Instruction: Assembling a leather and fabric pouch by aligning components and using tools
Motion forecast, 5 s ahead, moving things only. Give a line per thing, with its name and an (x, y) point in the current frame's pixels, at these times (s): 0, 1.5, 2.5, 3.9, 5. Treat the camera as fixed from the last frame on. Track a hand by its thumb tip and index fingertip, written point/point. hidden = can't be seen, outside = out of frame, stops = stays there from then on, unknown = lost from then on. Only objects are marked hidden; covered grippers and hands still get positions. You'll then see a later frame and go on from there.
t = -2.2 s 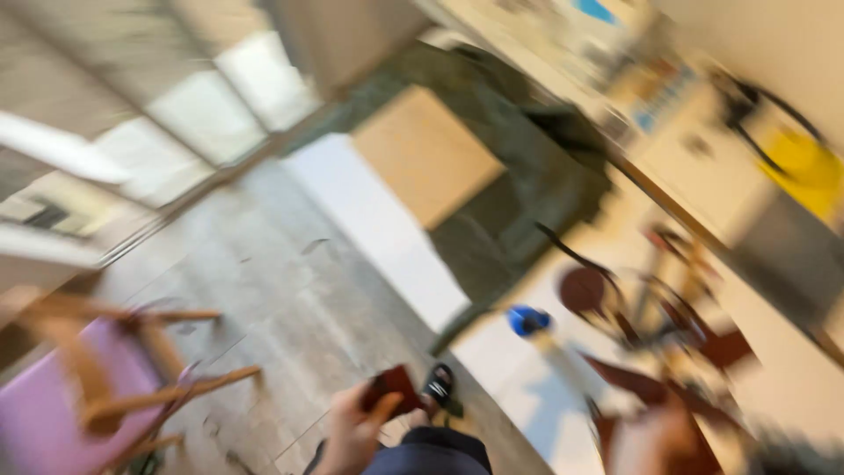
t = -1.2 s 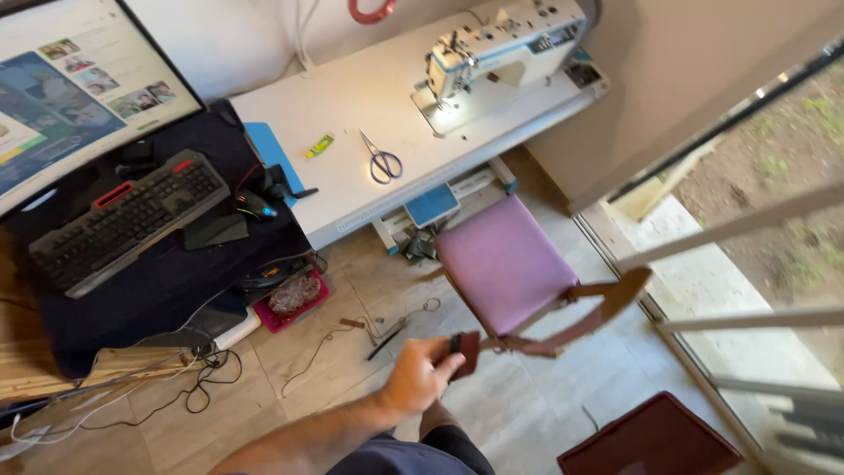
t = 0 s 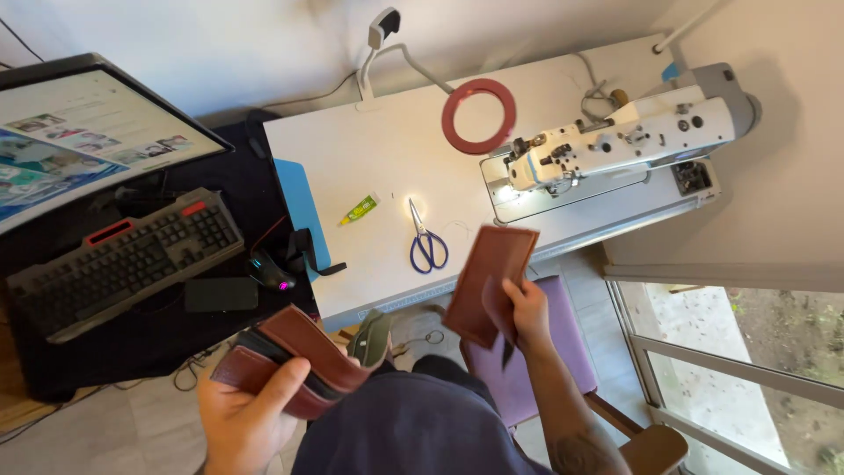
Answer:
brown leather and green fabric zipper strip: (301, 363) (374, 340) (328, 363) (398, 263) (406, 268)
large stitched brown leather panel: (488, 280) (407, 175) (408, 196) (403, 230) (403, 230)
small brown leather rectangle: (501, 311) (478, 214) stops
left hand: (299, 365)/(299, 334) (373, 340)/(373, 340) (328, 365)/(328, 355) (351, 253)/(357, 237) (386, 250)/(390, 225)
right hand: (505, 282)/(503, 288) (446, 222)/(448, 215) (424, 177)/(420, 173) (438, 303)/(428, 281) (404, 251)/(413, 249)

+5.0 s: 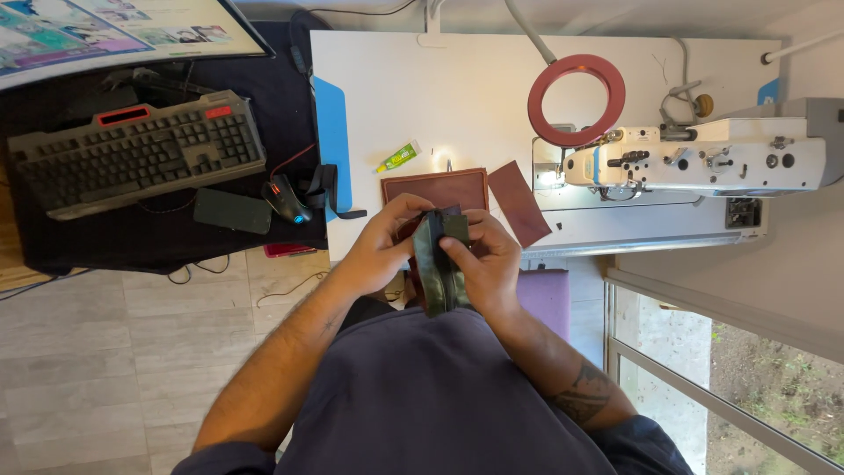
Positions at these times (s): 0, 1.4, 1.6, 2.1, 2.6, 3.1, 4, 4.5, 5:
brown leather and green fabric zipper strip: (440, 257) (442, 243) (442, 244) (443, 253) (443, 254) (449, 256) (394, 222) (438, 252) (460, 264)
left hand: (424, 232)/(435, 206) (443, 240)/(440, 218) (443, 251)/(438, 230) (443, 255)/(435, 237) (442, 255)/(440, 244) (448, 255)/(433, 230) (439, 253)/(446, 247) (447, 259)/(440, 210) (462, 247)/(462, 241)
right hand: (443, 239)/(453, 238) (456, 242)/(474, 244) (458, 246)/(475, 251) (463, 251)/(479, 255) (464, 247)/(472, 228) (485, 244)/(489, 239) (466, 273)/(459, 253) (459, 268)/(461, 251) (481, 268)/(491, 248)

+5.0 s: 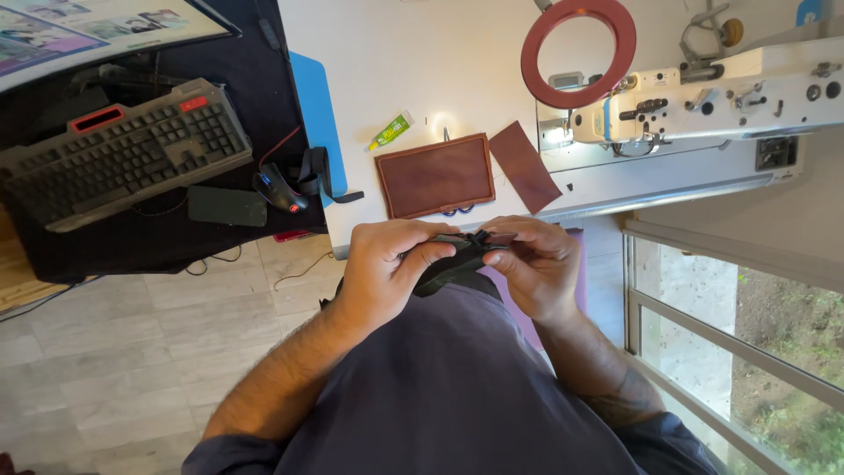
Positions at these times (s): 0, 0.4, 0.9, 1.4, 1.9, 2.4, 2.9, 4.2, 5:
brown leather and green fabric zipper strip: (458, 256) (457, 252) (455, 242) (468, 241) (477, 241) (480, 245) (477, 244) (399, 218) (400, 226)
left hand: (457, 240)/(457, 233) (450, 234)/(453, 227) (450, 221)/(451, 214) (459, 223)/(462, 218) (475, 233)/(471, 222) (475, 237)/(466, 222) (475, 234)/(466, 220) (484, 229)/(489, 234) (481, 238)/(489, 240)
right hand: (482, 256)/(491, 233) (487, 245)/(496, 221) (485, 241)/(495, 230) (511, 227)/(502, 229) (525, 220)/(511, 227) (524, 228)/(511, 233) (525, 228)/(516, 230) (476, 233)/(480, 230) (472, 239)/(478, 237)

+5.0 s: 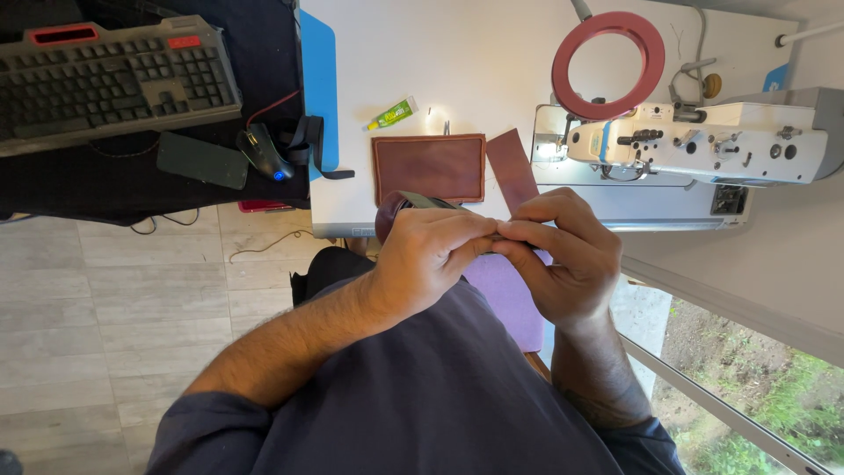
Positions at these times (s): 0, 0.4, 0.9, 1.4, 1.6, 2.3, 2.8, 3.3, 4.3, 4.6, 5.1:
brown leather and green fabric zipper strip: (419, 203) (412, 205) (472, 201) (524, 238) (525, 254) (533, 251) (513, 243) (481, 244) (435, 251) (441, 257) (454, 240)
left hand: (497, 228)/(507, 230) (493, 228)/(500, 230) (423, 267)/(406, 208) (409, 272)/(400, 252) (428, 262)/(410, 253) (426, 241)/(400, 223) (424, 240)/(406, 234) (453, 241)/(460, 252) (422, 249)/(425, 237) (422, 254)/(425, 250) (404, 259)/(403, 262)
right hand: (493, 226)/(500, 225) (485, 227)/(491, 225) (561, 241)/(566, 239) (696, 236)/(702, 242) (683, 237)/(686, 239) (694, 245)/(700, 243) (663, 243)/(665, 240) (500, 262)/(524, 221) (435, 257)/(434, 246) (448, 262)/(437, 250) (478, 168)/(493, 162)

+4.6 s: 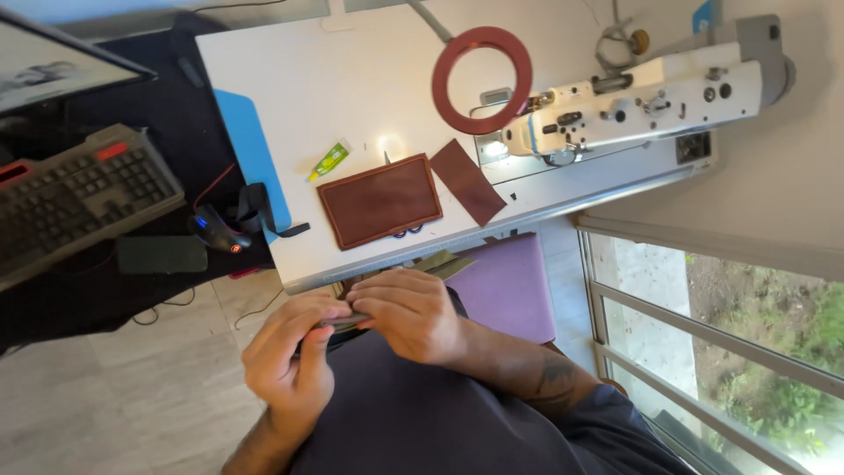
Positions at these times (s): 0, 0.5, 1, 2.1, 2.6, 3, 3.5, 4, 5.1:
brown leather and green fabric zipper strip: (353, 319) (362, 300) (337, 312) (303, 321) (314, 327) (308, 321) (307, 321) (312, 315) (344, 318)
large stitched brown leather panel: (380, 201) (376, 200) (379, 199) (441, 71) stops
blue-handled scissors: (406, 231) (406, 231) (406, 231) (394, 198) (404, 306) (352, 346) (354, 340) (360, 340) (422, 211)
left hand: (322, 328)/(337, 316) (308, 337)/(317, 335) (295, 331)/(307, 324) (285, 346)/(293, 338) (299, 366)/(311, 352) (311, 371)/(329, 352) (304, 370)/(325, 352) (313, 367)/(330, 355) (333, 355)/(333, 345)
right hand: (360, 323)/(357, 308) (426, 188)/(442, 177) (420, 186)/(426, 186) (398, 220)/(411, 193) (392, 347)/(384, 261) (357, 354)/(340, 304) (364, 343)/(345, 298) (364, 346)/(347, 299) (416, 222)/(431, 194)

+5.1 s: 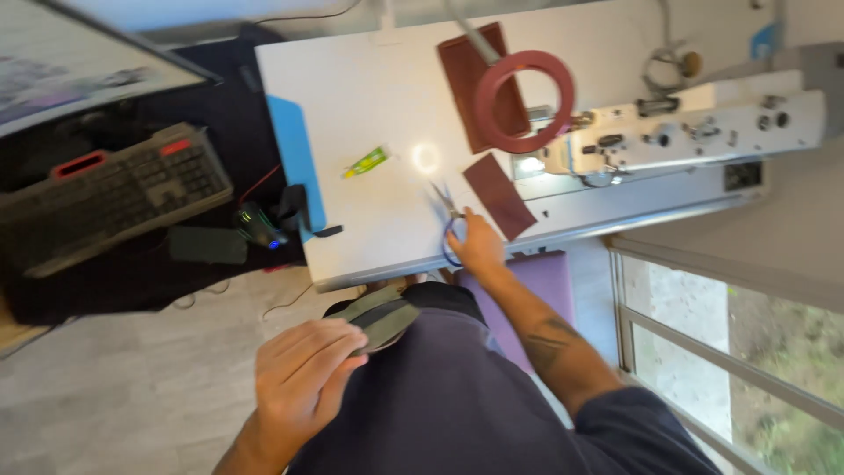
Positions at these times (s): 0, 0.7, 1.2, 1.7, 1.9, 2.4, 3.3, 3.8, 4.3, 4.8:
brown leather and green fabric zipper strip: (377, 319) (410, 315) (436, 335) (470, 331) (491, 338) (508, 324) (498, 362) (456, 322) (454, 329) (456, 321)
large stitched brown leather panel: (483, 87) (483, 87) (483, 87) (483, 87) (483, 87) (497, 68) (425, 215) (475, 277) (479, 292) (469, 295)
left hand: (364, 353)/(364, 344) (392, 310)/(390, 309) (433, 317)/(435, 300) (475, 310)/(468, 298) (470, 203)/(472, 192) (501, 115)/(489, 99) (409, 216)/(418, 181) (439, 285)/(444, 300) (442, 300)/(456, 316) (456, 313)/(456, 283)
right hand: (446, 231)/(464, 206) (415, 329)/(410, 313) (458, 322)/(452, 323) (482, 318)/(478, 314) (498, 334)/(494, 334) (544, 363)/(547, 371) (497, 359)/(502, 352) (496, 299)/(499, 297) (487, 309)/(496, 304) (476, 302)/(488, 301)

